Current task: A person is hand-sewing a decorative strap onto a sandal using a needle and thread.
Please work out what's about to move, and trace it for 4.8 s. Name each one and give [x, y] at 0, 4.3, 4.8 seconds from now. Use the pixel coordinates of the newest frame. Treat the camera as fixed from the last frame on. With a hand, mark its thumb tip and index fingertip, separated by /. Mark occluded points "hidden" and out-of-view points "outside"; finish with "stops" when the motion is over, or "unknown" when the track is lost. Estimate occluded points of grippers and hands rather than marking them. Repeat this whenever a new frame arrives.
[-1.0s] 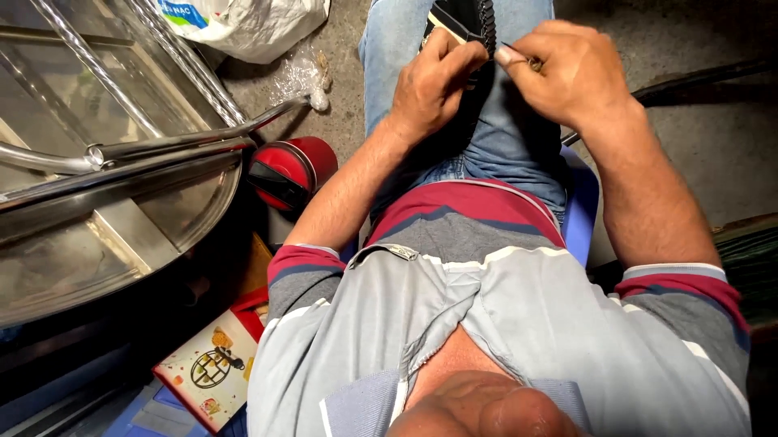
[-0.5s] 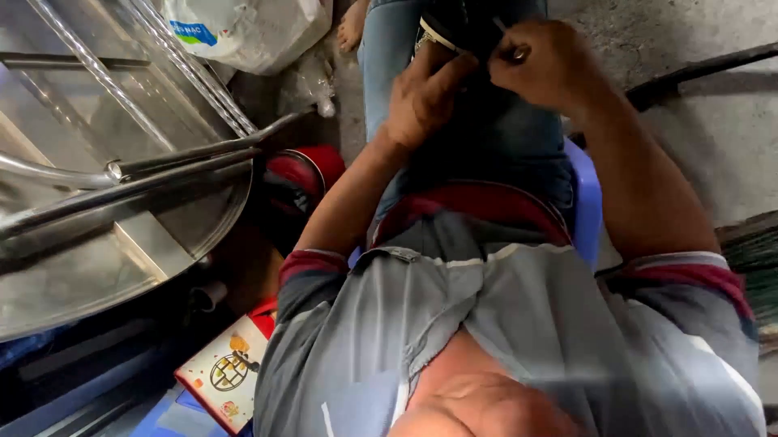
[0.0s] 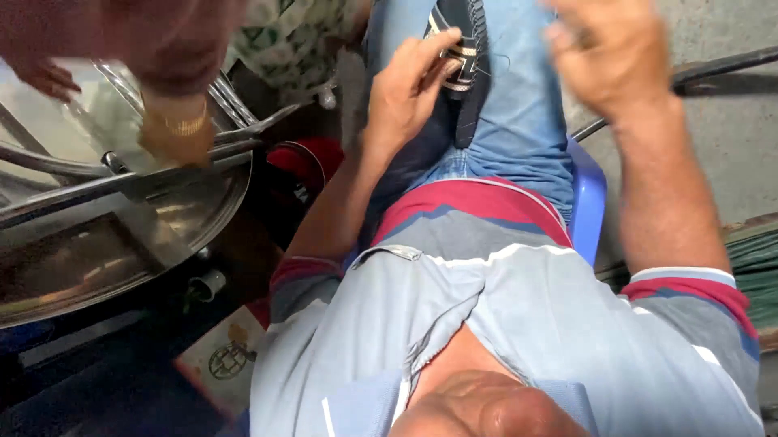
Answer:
right hand: [528, 50]/[524, 15] [555, 57]/[528, 30] [523, 61]/[486, 50]

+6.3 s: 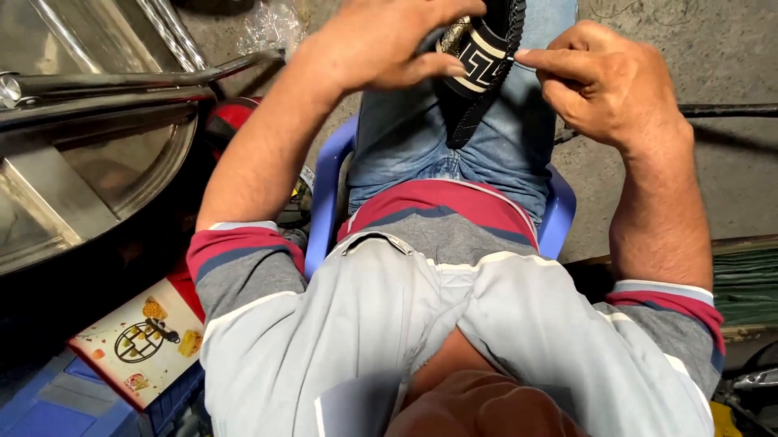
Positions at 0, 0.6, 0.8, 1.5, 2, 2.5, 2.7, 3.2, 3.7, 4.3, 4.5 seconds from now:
black sandal with patterned strap: [487, 63] [501, 65] [504, 63] [501, 56] [503, 57] [504, 54] [504, 60] [500, 67] [508, 73] [503, 79] [506, 81]
sewing awl with brass-tipped handle: [541, 73] [539, 71] [538, 70] [536, 67] [531, 83] [530, 74] [533, 77] [554, 85] [573, 93] [577, 62] [565, 77]
left hand: [469, 76]/[486, 18] [498, 54]/[492, 34] [500, 41]/[496, 35] [474, 42]/[469, 30] [500, 29]/[522, 15] [500, 34]/[483, 19] [477, 50]/[502, 26] [501, 48]/[514, 33] [520, 56]/[518, 52] [517, 55]/[521, 53] [514, 52]/[517, 53]
right hand: [557, 75]/[523, 56] [541, 76]/[527, 49] [544, 69]/[529, 45] [523, 63]/[533, 49] [521, 78]/[532, 53] [519, 64]/[529, 45] [523, 71]/[529, 44] [582, 100]/[554, 48] [541, 98]/[548, 40] [552, 54]/[562, 55] [532, 69]/[531, 62]

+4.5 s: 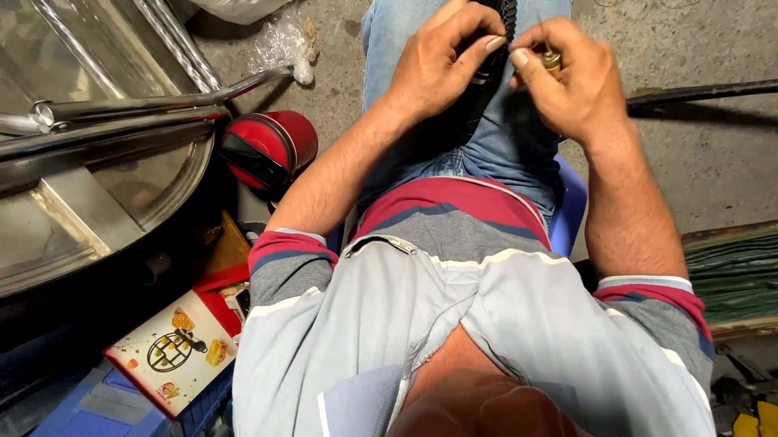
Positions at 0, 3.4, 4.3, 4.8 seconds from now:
black sandal with patterned strap: [490, 68] [474, 57] [483, 59] [501, 48]
thin black thread: [509, 46] [530, 72] hidden hidden
left hand: [495, 39]/[498, 40] [464, 84]/[465, 26] [497, 81]/[485, 5] [519, 81]/outside
right hand: [519, 56]/[517, 49] [595, 62]/[581, 27] [544, 59]/[514, 38] [536, 74]/[516, 37]

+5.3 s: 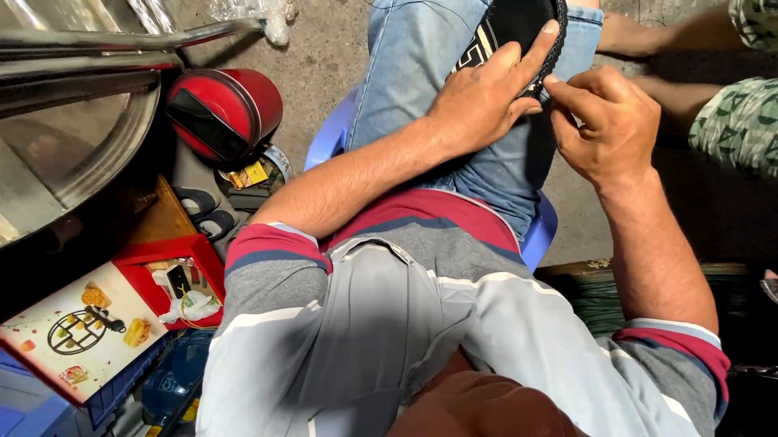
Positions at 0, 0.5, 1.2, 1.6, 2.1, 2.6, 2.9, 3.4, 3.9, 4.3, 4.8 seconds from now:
black sandal with patterned strap: [523, 42] [529, 48] [515, 90] [510, 88] [532, 100] [525, 109] [524, 109] [517, 107] [515, 111] [515, 109] [515, 115]
thin black thread: hidden hidden hidden hidden hidden hidden hidden hidden hidden [552, 127] [547, 100]
left hand: [537, 108]/[548, 27] [535, 115]/[550, 30] [492, 78]/[511, 25] [461, 63]/[458, 58] [551, 108]/[559, 102] [513, 89]/[523, 86] [514, 79]/[517, 70] [507, 73]/[526, 56] [491, 90]/[526, 86] [503, 85]/[527, 79] [535, 107]/[536, 96]
right hand: [564, 97]/[549, 81] [556, 97]/[553, 93] [541, 107]/[546, 88] [541, 114]/[546, 89] [543, 114]/[550, 90] [540, 123]/[549, 99] [542, 124]/[549, 103] [540, 124]/[548, 102] [537, 126]/[539, 90] [597, 140]/[585, 90] [548, 148]/[580, 76]

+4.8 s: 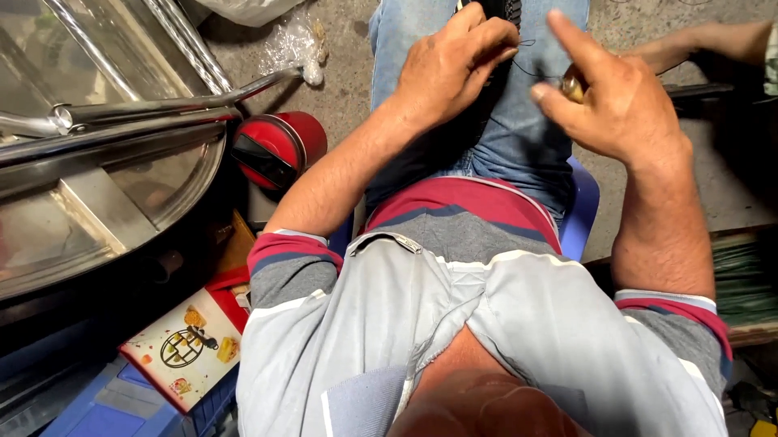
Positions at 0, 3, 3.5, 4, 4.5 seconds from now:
black sandal with patterned strap: [494, 67] [478, 54] [478, 55] [478, 55] [488, 48]
thin black thread: [525, 45] [509, 48] [512, 48] [525, 41] hidden
left hand: [511, 52]/[510, 42] [478, 6]/[490, 12] unknown
right hand: [542, 94]/[557, 12] [514, 46]/[518, 48] [522, 45]/[522, 49] [549, 49]/[528, 22] [549, 48]/[520, 27]

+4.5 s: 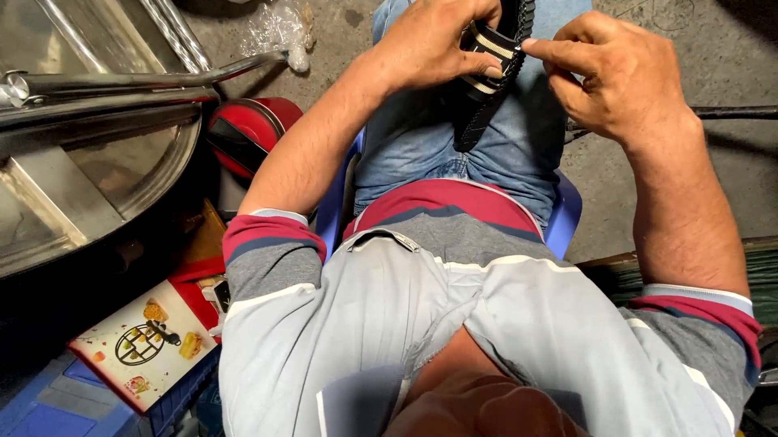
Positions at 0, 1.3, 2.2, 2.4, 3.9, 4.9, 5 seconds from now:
left hand: [497, 74]/[481, 38] [470, 36]/[466, 30] [501, 24]/[486, 10] [508, 34]/[506, 11] [497, 71]/[524, 54] unknown
right hand: [556, 67]/[530, 43] [537, 70]/[538, 40] [527, 53]/[534, 35] [531, 51]/[534, 33] [535, 60]/[542, 55] [534, 45]/[534, 45] [535, 52]/[534, 50]

